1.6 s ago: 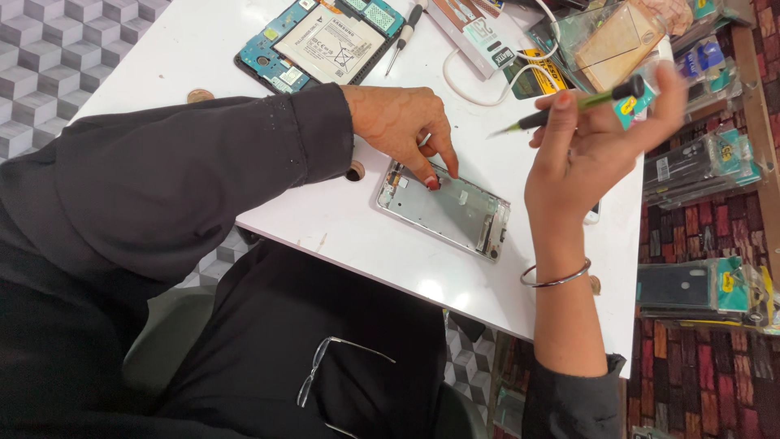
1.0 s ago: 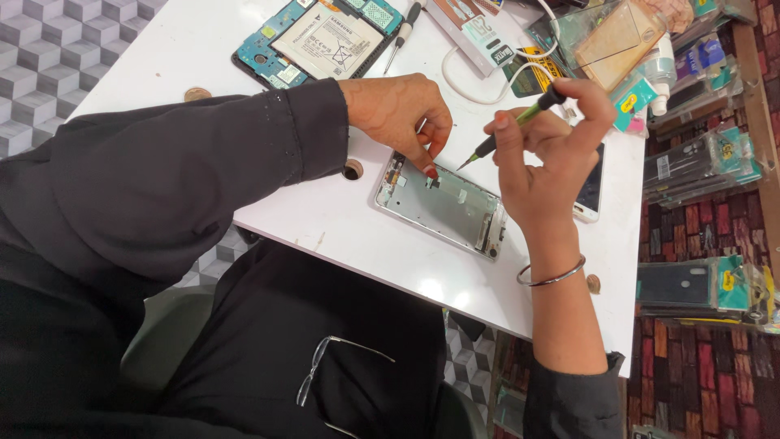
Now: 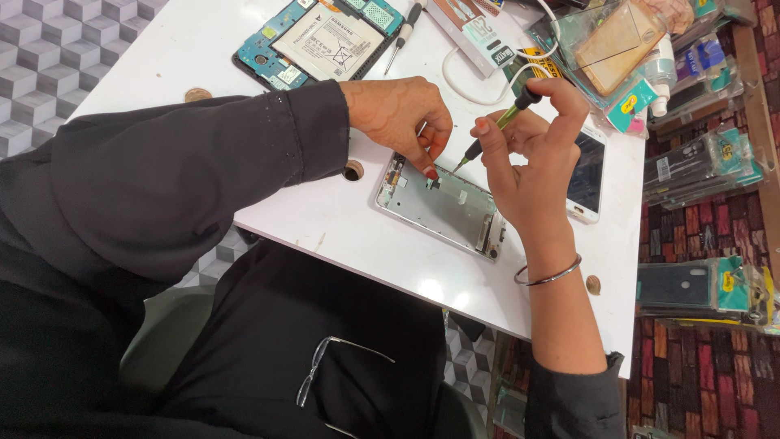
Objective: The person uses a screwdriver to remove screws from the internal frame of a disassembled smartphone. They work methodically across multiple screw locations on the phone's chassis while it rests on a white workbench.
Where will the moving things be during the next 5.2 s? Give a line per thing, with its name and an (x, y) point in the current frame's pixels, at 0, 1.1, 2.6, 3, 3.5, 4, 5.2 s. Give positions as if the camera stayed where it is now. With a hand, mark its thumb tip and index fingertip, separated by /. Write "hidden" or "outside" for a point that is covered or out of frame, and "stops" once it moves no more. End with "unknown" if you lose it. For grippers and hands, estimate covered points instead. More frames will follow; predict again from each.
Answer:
left hand: (427, 183)/(422, 160) (430, 181)/(444, 158) (434, 165)/(467, 149) (430, 165)/(459, 156) (428, 161)/(454, 158) stops
right hand: (484, 117)/(536, 91) (494, 138)/(555, 93) (476, 151)/(543, 116) (484, 144)/(535, 105) (481, 151)/(524, 101) (481, 149)/(521, 107) (488, 144)/(537, 119)

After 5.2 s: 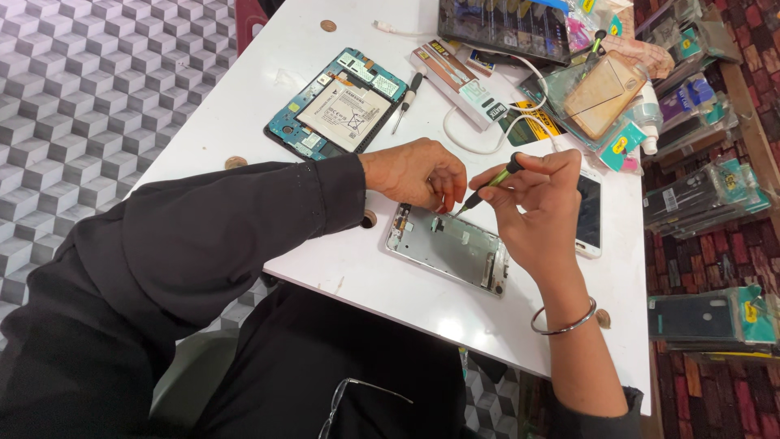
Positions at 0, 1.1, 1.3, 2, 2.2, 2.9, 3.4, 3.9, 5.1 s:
green and black precision screwdriver: (490, 187) (489, 188) (491, 189) (490, 195) (491, 194) (496, 185) (558, 169) (510, 186) (511, 185)
left hand: (433, 208)/(455, 203) (432, 209)/(454, 205) (432, 209)/(454, 205) (432, 210)/(452, 206) (432, 209)/(451, 206) (434, 210)/(453, 207) (435, 155)/(443, 150) (438, 187)/(446, 177) (471, 170)/(474, 175)
right hand: (485, 188)/(526, 167) (499, 183)/(524, 171) (495, 182)/(531, 171) (499, 183)/(534, 182) (494, 186)/(535, 178) (508, 176)/(548, 165) (550, 151)/(559, 149) (483, 180)/(497, 166) (470, 173)/(482, 162)

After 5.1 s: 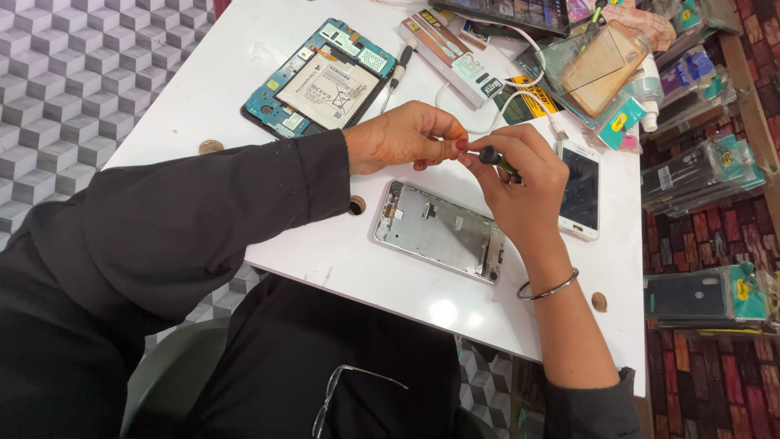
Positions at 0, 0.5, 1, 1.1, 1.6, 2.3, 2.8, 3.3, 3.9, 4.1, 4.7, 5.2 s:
green and black precision screwdriver: (506, 167) (504, 168) (533, 157) (535, 158) (532, 152) (495, 196) (494, 195) (495, 192) (523, 172) (544, 146) (515, 137) (527, 131)
left hand: (464, 152)/(468, 157) (466, 158)/(470, 160) (453, 189)/(504, 141) (454, 193)/(506, 139) (453, 197)/(480, 152) (424, 258)/(440, 200) (425, 255)/(440, 200) (424, 252)/(438, 201) (423, 251)/(453, 204) (429, 251)/(453, 212) (431, 247)/(450, 209) (437, 243)/(452, 210)
right hand: (463, 155)/(476, 143) (477, 157)/(482, 146) (508, 139)/(517, 136) (510, 139)/(519, 136) (514, 139)/(522, 134) (469, 210)/(472, 209) (468, 209)/(470, 209) (468, 206)/(467, 205) (516, 159)/(519, 118) (547, 131)/(587, 86) (506, 135)/(556, 108) (527, 127)/(580, 114)

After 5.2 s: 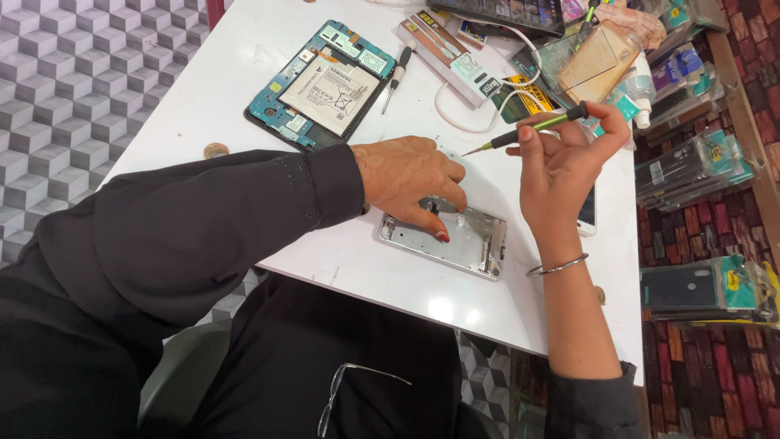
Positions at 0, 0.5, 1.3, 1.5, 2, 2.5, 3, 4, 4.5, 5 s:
green and black precision screwdriver: (528, 132) (513, 171) (508, 170) (504, 172) (501, 172) (504, 170) (508, 174) stops
left hand: (440, 243)/(454, 210) (435, 242)/(436, 203) stops
right hand: (528, 128)/(580, 115) (510, 161)/(558, 145) (503, 163)/(548, 145) (501, 165)/(540, 147) (494, 166)/(540, 144) (502, 169)/(542, 145) (507, 174)/(560, 146) (528, 163)/(567, 158) (521, 163)/(558, 148) (524, 159)/(563, 148)

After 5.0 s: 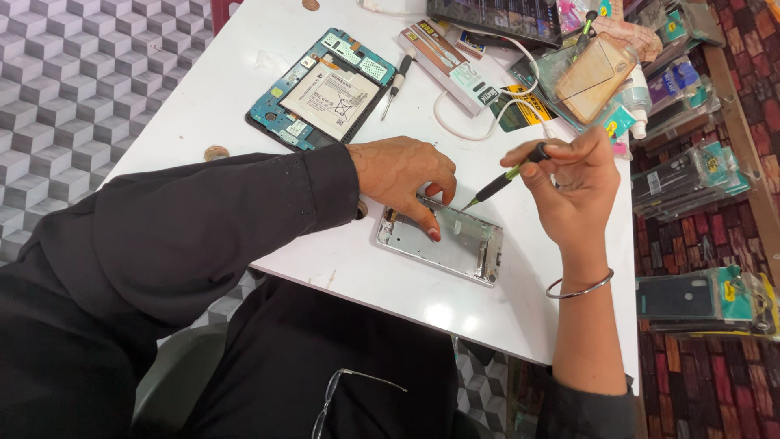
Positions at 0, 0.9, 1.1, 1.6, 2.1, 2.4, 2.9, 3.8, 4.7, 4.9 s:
green and black precision screwdriver: (505, 178) (504, 177) (502, 177) (505, 176) (507, 182) (507, 175) (503, 178) (504, 175) (462, 157) (506, 141)
left hand: (432, 244)/(433, 206) (432, 246)/(433, 208) (432, 244)/(433, 208) (430, 244)/(432, 206) (431, 245)/(432, 206) (452, 199)/(441, 185) (433, 140)/(430, 136) (434, 146)/(426, 140) (418, 128)/(429, 116) (437, 127)/(431, 106)
right hand: (520, 163)/(558, 153) (506, 171)/(555, 150) (514, 164)/(553, 155) (533, 165)/(560, 152) (510, 172)/(559, 161) (522, 161)/(558, 150) (502, 175)/(549, 157) (497, 166)/(554, 152) (449, 167)/(467, 133) (494, 147)/(520, 114)

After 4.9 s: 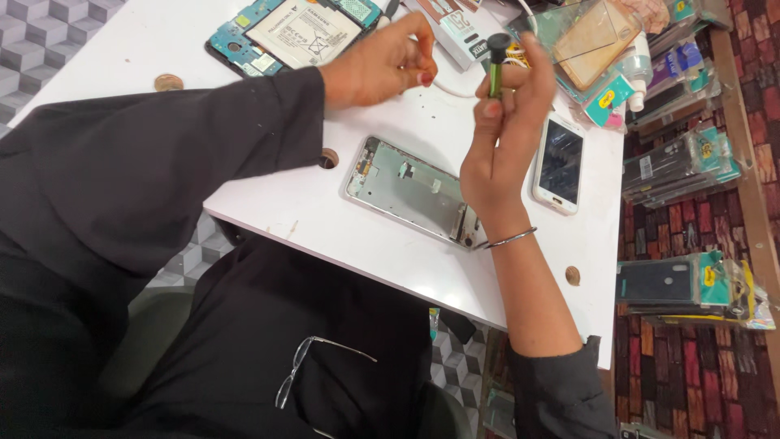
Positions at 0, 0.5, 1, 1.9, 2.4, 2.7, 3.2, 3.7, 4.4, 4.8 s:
green and black precision screwdriver: (495, 85) (473, 103) (468, 108) (469, 110) (473, 111) (485, 109) (478, 124) (493, 152) (487, 163) (484, 160)
left hand: (424, 80)/(419, 56) (436, 80)/(432, 50) (435, 77)/(435, 63) (435, 103)/(439, 72) (440, 109)/(435, 72) (448, 92)/(430, 82) (437, 128)/(423, 112) (386, 215)/(431, 154) (387, 216)/(410, 164) (387, 215)/(409, 166)
right hand: (482, 93)/(513, 54) (449, 92)/(457, 87) (445, 92)/(456, 89) (434, 101)/(447, 94) (434, 100)/(456, 98) (447, 96)/(456, 87) (446, 122)/(452, 117) (468, 166)/(470, 153) (464, 183)/(461, 167) (462, 175)/(461, 166)

